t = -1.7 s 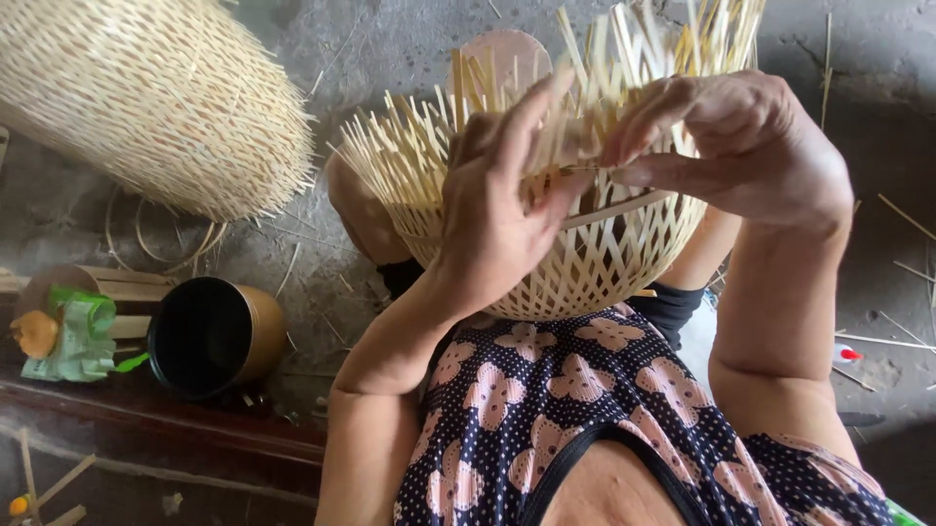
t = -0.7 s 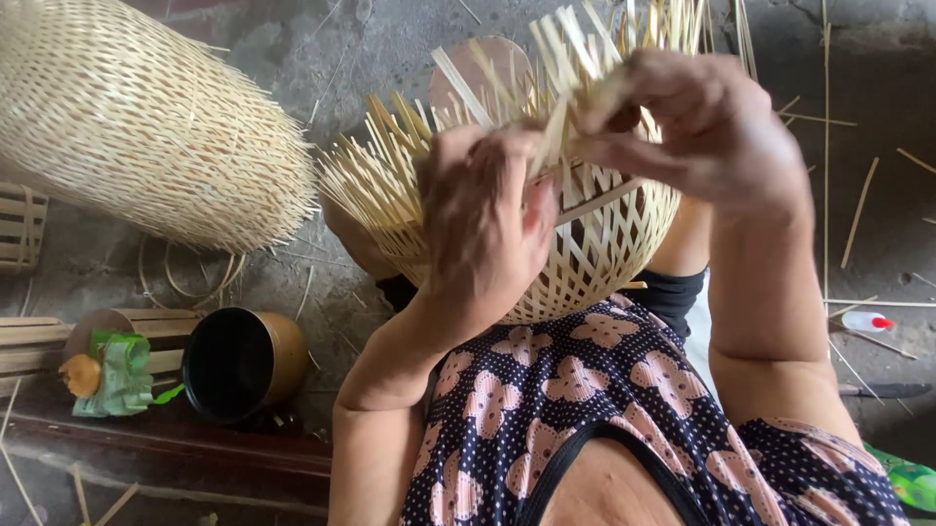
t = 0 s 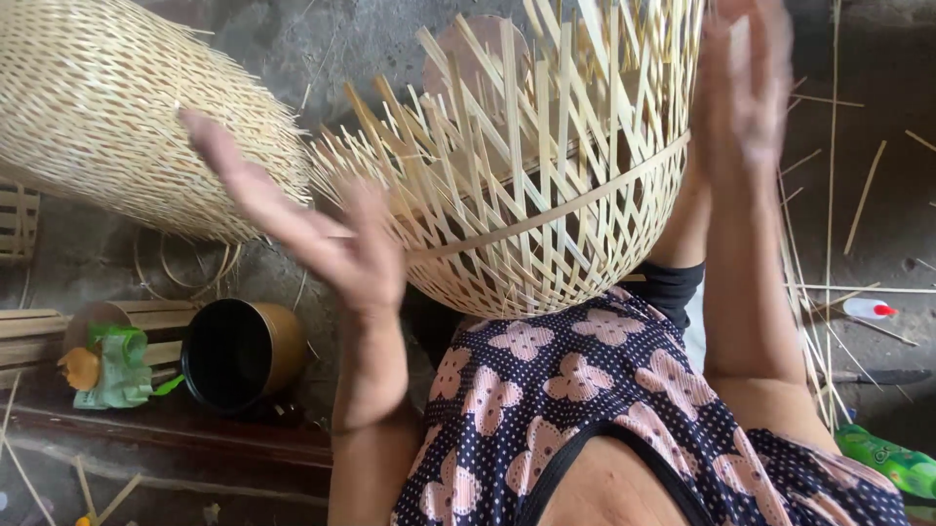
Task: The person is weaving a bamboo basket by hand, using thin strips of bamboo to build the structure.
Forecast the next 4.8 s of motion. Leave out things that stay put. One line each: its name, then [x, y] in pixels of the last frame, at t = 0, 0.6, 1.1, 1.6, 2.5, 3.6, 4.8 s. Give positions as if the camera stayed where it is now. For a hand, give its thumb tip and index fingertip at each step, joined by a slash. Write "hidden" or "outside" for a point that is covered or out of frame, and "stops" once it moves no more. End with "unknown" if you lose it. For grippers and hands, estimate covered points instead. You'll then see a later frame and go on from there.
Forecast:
unfinished bowl-shaped bamboo basket: [526, 183] [514, 183] [520, 187] [528, 181] [512, 185] [522, 195] [508, 209]
left hand: [352, 177]/[238, 163] [340, 192]/[300, 172] [520, 264]/[502, 274] [537, 283]/[519, 298] [553, 287]/[533, 298] [559, 194]/[529, 191] [456, 205]/[440, 195]
right hand: [725, 33]/[707, 51] [716, 77]/[718, 22] [750, 71]/[739, 56] [736, 69]/[729, 46] [560, 190]/[562, 161] [557, 151]/[560, 100] [508, 188]/[540, 161]

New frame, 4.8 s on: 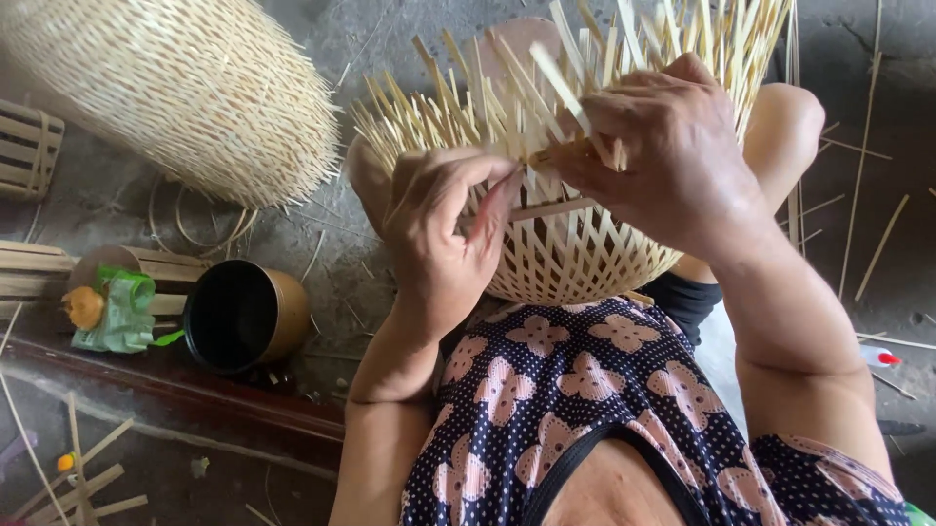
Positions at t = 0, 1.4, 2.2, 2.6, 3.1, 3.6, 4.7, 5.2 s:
unfinished bowl-shaped bamboo basket: [563, 183] [582, 178] [602, 165] [604, 159] [589, 158] [589, 160] [568, 185] [567, 175]
left hand: [507, 174]/[496, 160] [601, 171]/[577, 115] [594, 149]/[592, 108] [557, 158]/[538, 137] [571, 188]/[570, 179] [618, 187]/[657, 167] [375, 158]/[353, 136] [455, 157]/[438, 135]
right hand: [559, 166]/[595, 143] [644, 150]/[651, 142] [654, 111]/[669, 61] [723, 178]/[727, 176] [633, 242]/[661, 229] [652, 248]/[683, 206] [792, 139]/[803, 82] [682, 127]/[702, 85]

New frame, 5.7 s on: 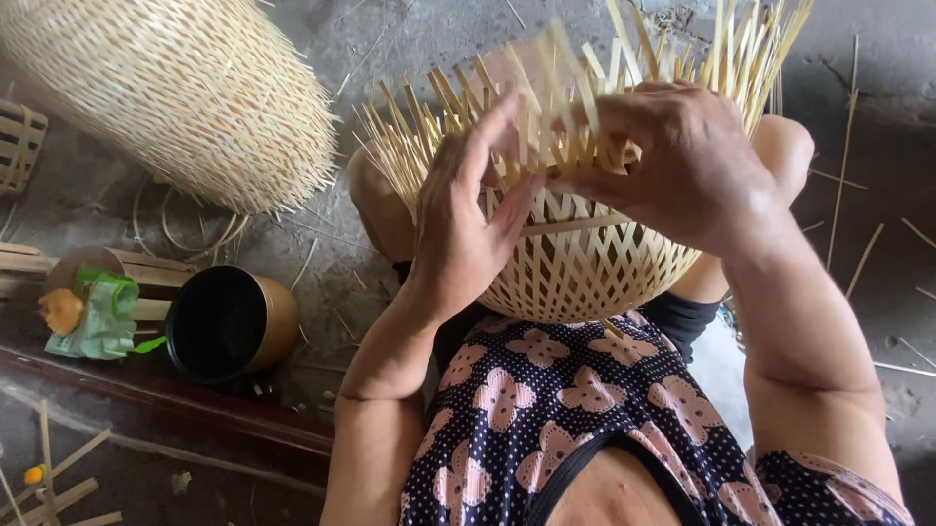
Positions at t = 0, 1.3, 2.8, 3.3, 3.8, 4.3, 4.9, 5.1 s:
unfinished bowl-shaped bamboo basket: [570, 197] [588, 197] [611, 194] [599, 193] [569, 186] [562, 203] [557, 190] [554, 191]
left hand: [543, 175]/[505, 100] [605, 183]/[584, 136] [612, 174]/[617, 139] [632, 167]/[640, 115] [397, 146]/[311, 107] [379, 201]/[354, 169] [534, 178]/[505, 128] [541, 185]/[496, 110]
right hand: [563, 175]/[604, 155] [631, 162]/[631, 142] [640, 175]/[662, 159] [645, 145]/[652, 91] [795, 105]/[777, 89] [773, 135]/[780, 79] [577, 167]/[588, 102] [554, 193]/[565, 133]

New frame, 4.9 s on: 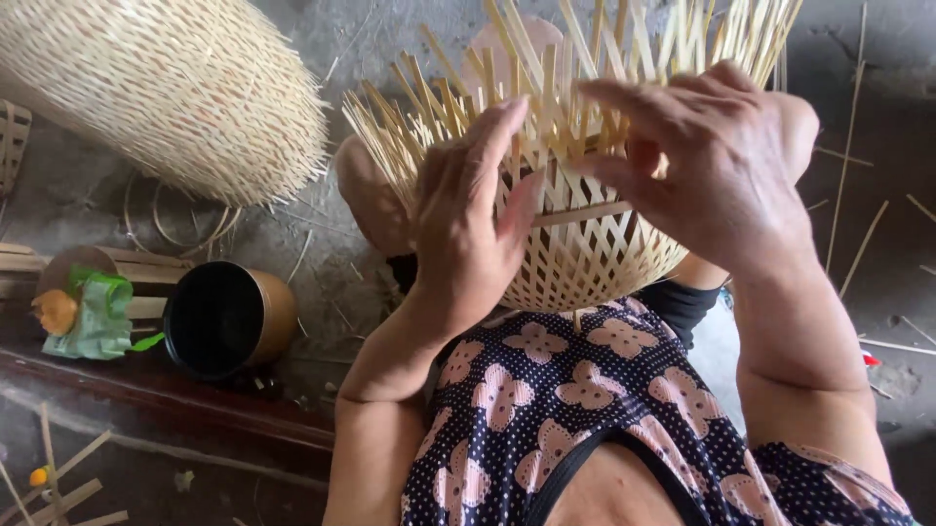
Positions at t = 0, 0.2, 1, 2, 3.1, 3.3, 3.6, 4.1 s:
unfinished bowl-shaped bamboo basket: [559, 183] [555, 184] [566, 189] [593, 183] [602, 181] [603, 177] [612, 175] [613, 174]
left hand: [534, 170]/[503, 119] [542, 177]/[494, 100] [582, 157]/[561, 104] [601, 155]/[619, 142] [583, 154]/[579, 133] [587, 150]/[579, 107] [611, 154]/[569, 63] [620, 136]/[619, 118]
right hand: [579, 159]/[591, 90] [555, 186]/[566, 122] [624, 164]/[627, 155] [710, 132]/[713, 100] [669, 251]/[662, 186] [660, 248]/[659, 185] stops

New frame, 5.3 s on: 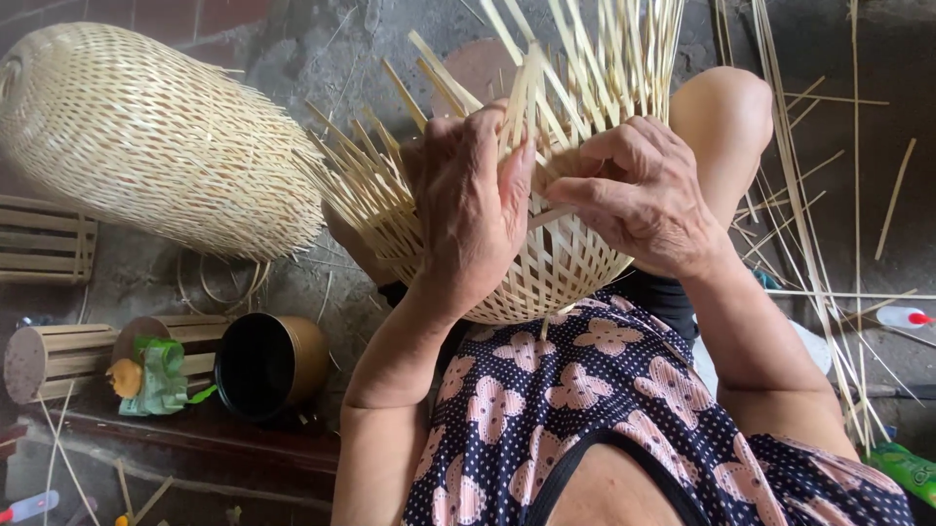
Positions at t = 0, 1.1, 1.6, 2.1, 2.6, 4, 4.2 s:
unfinished bowl-shaped bamboo basket: [524, 193] [482, 209] [491, 215] [461, 211] [461, 222] [466, 222] [479, 215]
left hand: [533, 145]/[509, 116] [310, 209]/[226, 195] [318, 230]/[293, 202] [340, 232]/[320, 229] [432, 195]/[334, 140] [497, 183]/[451, 134] [507, 181]/[488, 175]
right hand: [561, 207]/[548, 192] [709, 98]/[697, 60] [673, 118]/[682, 58] [594, 124]/[593, 101] [476, 191]/[487, 141] [526, 179]/[509, 154] [507, 164]/[487, 138]

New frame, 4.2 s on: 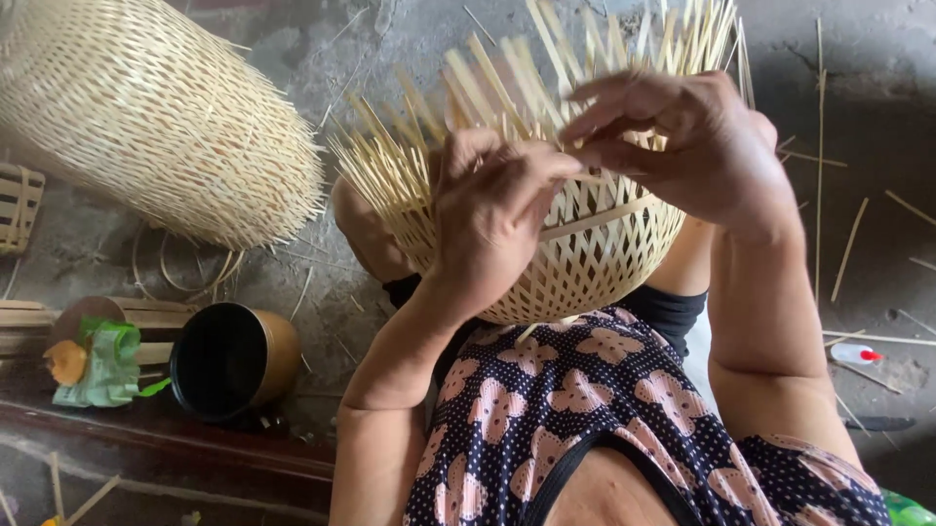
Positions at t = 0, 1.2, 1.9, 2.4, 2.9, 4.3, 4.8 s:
unfinished bowl-shaped bamboo basket: [548, 199] [564, 203] [570, 200] [565, 189] [537, 213] [522, 221] [524, 212]
left hand: [567, 173]/[558, 162] [581, 173]/[565, 137] [588, 172]/[569, 84] [520, 158]/[434, 100] [354, 224]/[342, 196] [464, 287]/[379, 203] [446, 280]/[368, 216]
right hand: [586, 151]/[578, 121] [595, 162]/[611, 141] [642, 158]/[641, 146] [736, 87]/[754, 53] [705, 116]/[706, 82] [673, 221]/[739, 94] [655, 218]/[715, 109]

